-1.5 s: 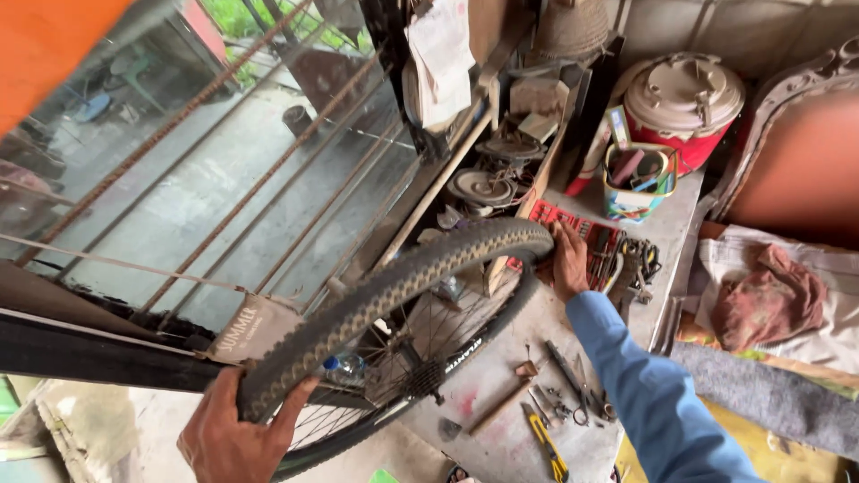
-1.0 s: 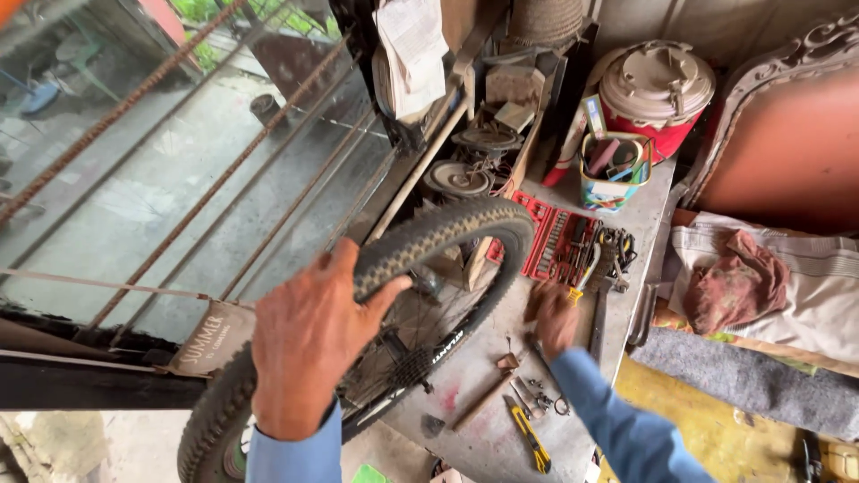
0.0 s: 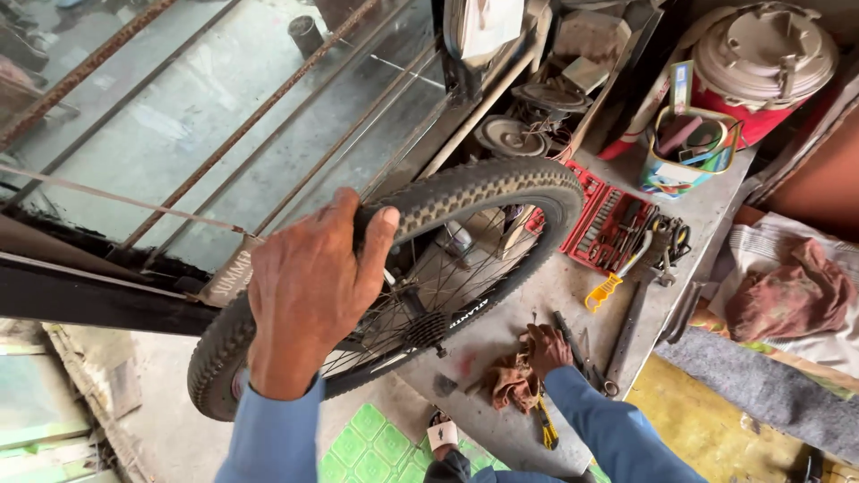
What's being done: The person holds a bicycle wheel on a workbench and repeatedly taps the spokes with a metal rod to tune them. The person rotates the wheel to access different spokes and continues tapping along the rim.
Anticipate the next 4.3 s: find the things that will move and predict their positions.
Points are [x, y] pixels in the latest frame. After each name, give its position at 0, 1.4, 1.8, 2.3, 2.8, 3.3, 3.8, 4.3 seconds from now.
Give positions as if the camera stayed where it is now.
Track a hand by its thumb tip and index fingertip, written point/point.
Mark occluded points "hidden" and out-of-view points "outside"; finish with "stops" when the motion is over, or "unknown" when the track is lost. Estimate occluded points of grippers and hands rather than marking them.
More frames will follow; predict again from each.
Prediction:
small brown sandpaper piece: [529, 337] [517, 309] [522, 300] [502, 287] [444, 291] [485, 295] [492, 292] [468, 312]
left hand: [391, 209]/[354, 223] [394, 202]/[369, 231] [378, 184]/[372, 249] [375, 191]/[349, 276] [366, 193]/[344, 271] [366, 186]/[354, 257] [362, 183]/[348, 256] [366, 180]/[359, 239]
right hand: [521, 325]/[518, 307] [512, 303]/[511, 295] [515, 294]/[516, 285] [495, 281]/[494, 265] [439, 288]/[428, 275] [477, 289]/[472, 272] [490, 289]/[481, 273] [469, 314]/[454, 298]

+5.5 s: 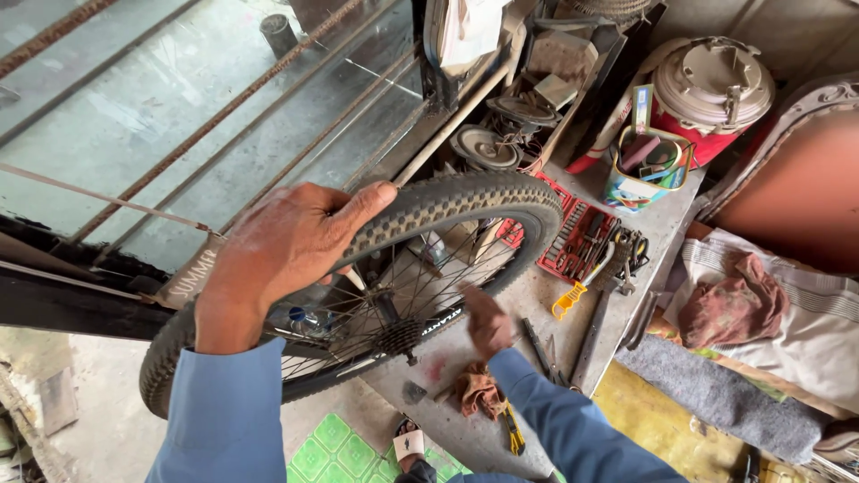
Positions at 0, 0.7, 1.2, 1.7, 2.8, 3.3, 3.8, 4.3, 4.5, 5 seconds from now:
black bicycle wheel: [376, 298] [376, 292] [375, 291] [376, 291] [369, 302] [369, 303] [352, 300] [341, 296] [340, 293] [337, 283]
small brown sandpaper piece: [467, 290] [453, 294] [448, 293] [449, 291] [488, 283] [477, 288] [461, 293] [469, 289] [469, 288] [461, 285]
left hand: [389, 190]/[356, 243] [392, 180]/[370, 211] [389, 179]/[347, 228] [388, 177]/[356, 209] [392, 195]/[360, 210] [392, 190]/[368, 222] [402, 173]/[357, 233] [447, 228]/[411, 202] [443, 226]/[408, 203] [418, 224]/[363, 202]
right hand: [471, 293]/[456, 272] [467, 297]/[439, 274] [457, 303]/[442, 274] [461, 311]/[447, 277] [490, 291]/[474, 259] [483, 300]/[466, 267] [468, 300]/[454, 277] [469, 300]/[467, 274] [468, 286]/[468, 269] [466, 287]/[461, 268]

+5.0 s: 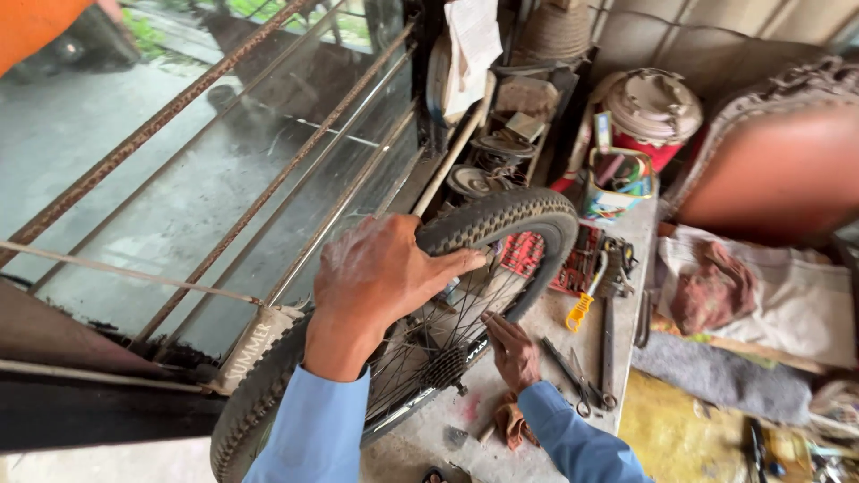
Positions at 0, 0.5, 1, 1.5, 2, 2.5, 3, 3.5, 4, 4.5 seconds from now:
black bicycle wheel: [409, 335] [441, 324] [455, 313] [449, 320] [450, 319] stops
small brown sandpaper piece: [486, 318] [491, 316] [507, 306] [509, 303] [503, 309] [497, 318] [482, 318] [482, 319] [498, 314] [505, 307]
left hand: [482, 264]/[416, 253] [477, 263]/[434, 250] [490, 257]/[439, 251] [472, 263]/[421, 259] [475, 260]/[418, 261] [483, 254]/[423, 255] [480, 255]/[421, 259] [487, 252]/[432, 246] [482, 255]/[429, 252] [487, 253]/[438, 255]
right hand: [491, 319]/[483, 301] [494, 328]/[480, 300] [511, 313]/[498, 290] [511, 320]/[498, 284] [512, 319]/[494, 285] [498, 323]/[489, 292] [489, 322]/[476, 297] [486, 326]/[476, 298] [502, 328]/[487, 296] [508, 314]/[493, 290]

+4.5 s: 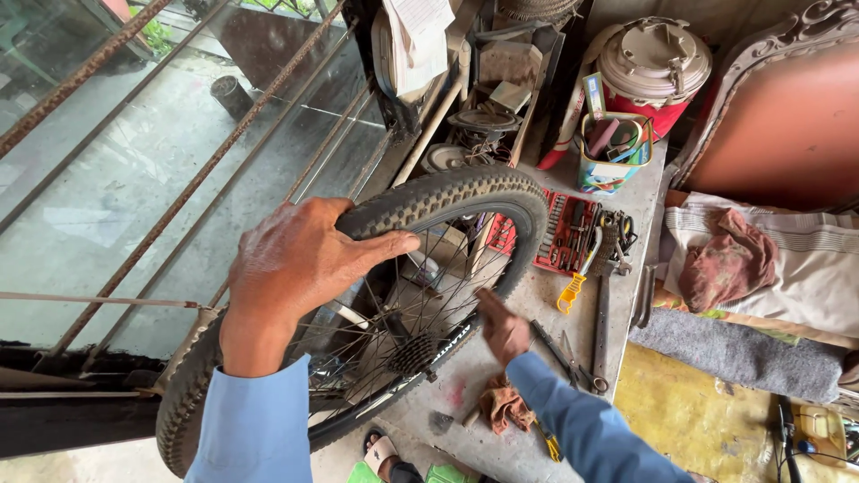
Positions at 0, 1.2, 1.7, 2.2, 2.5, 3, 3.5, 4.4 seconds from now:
small brown sandpaper piece: [481, 294] [459, 309] [474, 305] [488, 289] [454, 307] [476, 303] [482, 290] [477, 285]
right hand: [484, 301]/[467, 277] [470, 319]/[453, 289] [476, 309]/[460, 282] [490, 296]/[477, 268] [466, 315]/[446, 289] [479, 316]/[456, 279] [478, 305]/[466, 279] [480, 296]/[465, 274]

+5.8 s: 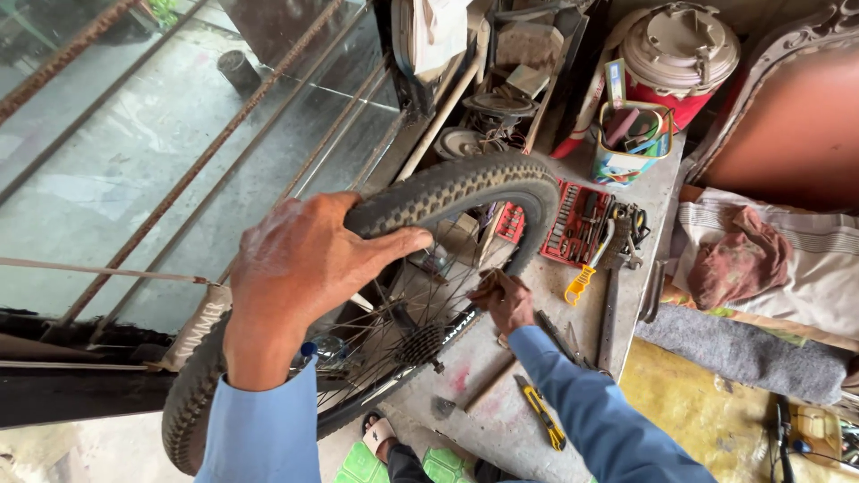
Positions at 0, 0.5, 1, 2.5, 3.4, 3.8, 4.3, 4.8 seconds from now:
black bicycle wheel: [389, 309] [388, 301] [393, 296] [393, 304] [392, 299] [401, 302] [398, 306] [427, 319]
small reddish-brown rag: [489, 288] [465, 295] [462, 300] [514, 249] [514, 387] [513, 396] [511, 410] [511, 410]
left hand: [424, 244]/[381, 234] [412, 239]/[360, 247] [418, 229]/[367, 233] [428, 237]/[390, 229] [419, 224]/[363, 229] [428, 227]/[373, 226] [436, 237]/[384, 220] [475, 310]/[417, 274]
right hand: [491, 280]/[470, 269] [466, 289]/[461, 280] [464, 298]/[461, 279] [528, 259]/[527, 228] [483, 353]/[485, 342] [482, 362]/[482, 351] [559, 262]/[565, 222] [513, 226]/[503, 216]

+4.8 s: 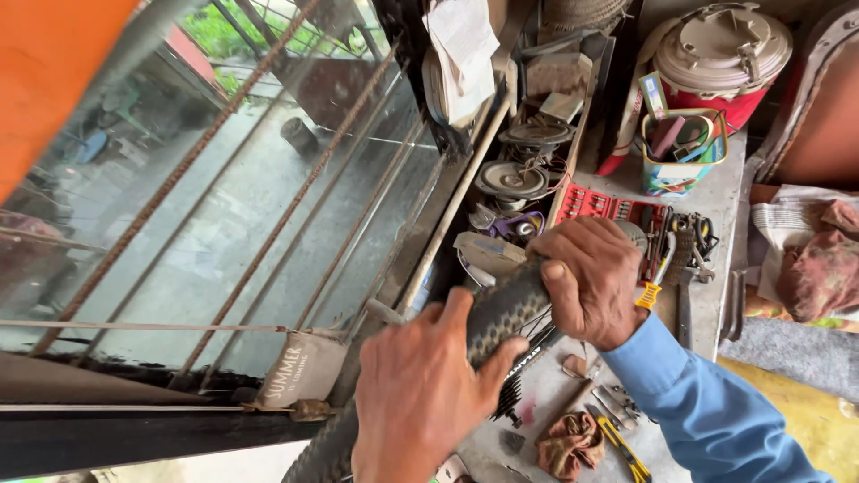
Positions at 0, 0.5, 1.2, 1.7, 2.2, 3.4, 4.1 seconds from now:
black bicycle wheel: [476, 356] [523, 396] [480, 388] [458, 366] [448, 343] [479, 369] [601, 425]
left hand: [521, 345]/[463, 314] [546, 472]/[475, 402] [456, 459]/[403, 395] [471, 359]/[415, 319] [473, 278]/[416, 267] [530, 391]/[482, 339] outside/[589, 402]
right hand: [547, 263]/[539, 252] [584, 360]/[560, 330] [499, 355]/[487, 323] [504, 271]/[496, 264] [499, 201]/[490, 208] [561, 372]/[570, 294] [765, 461]/[766, 364]

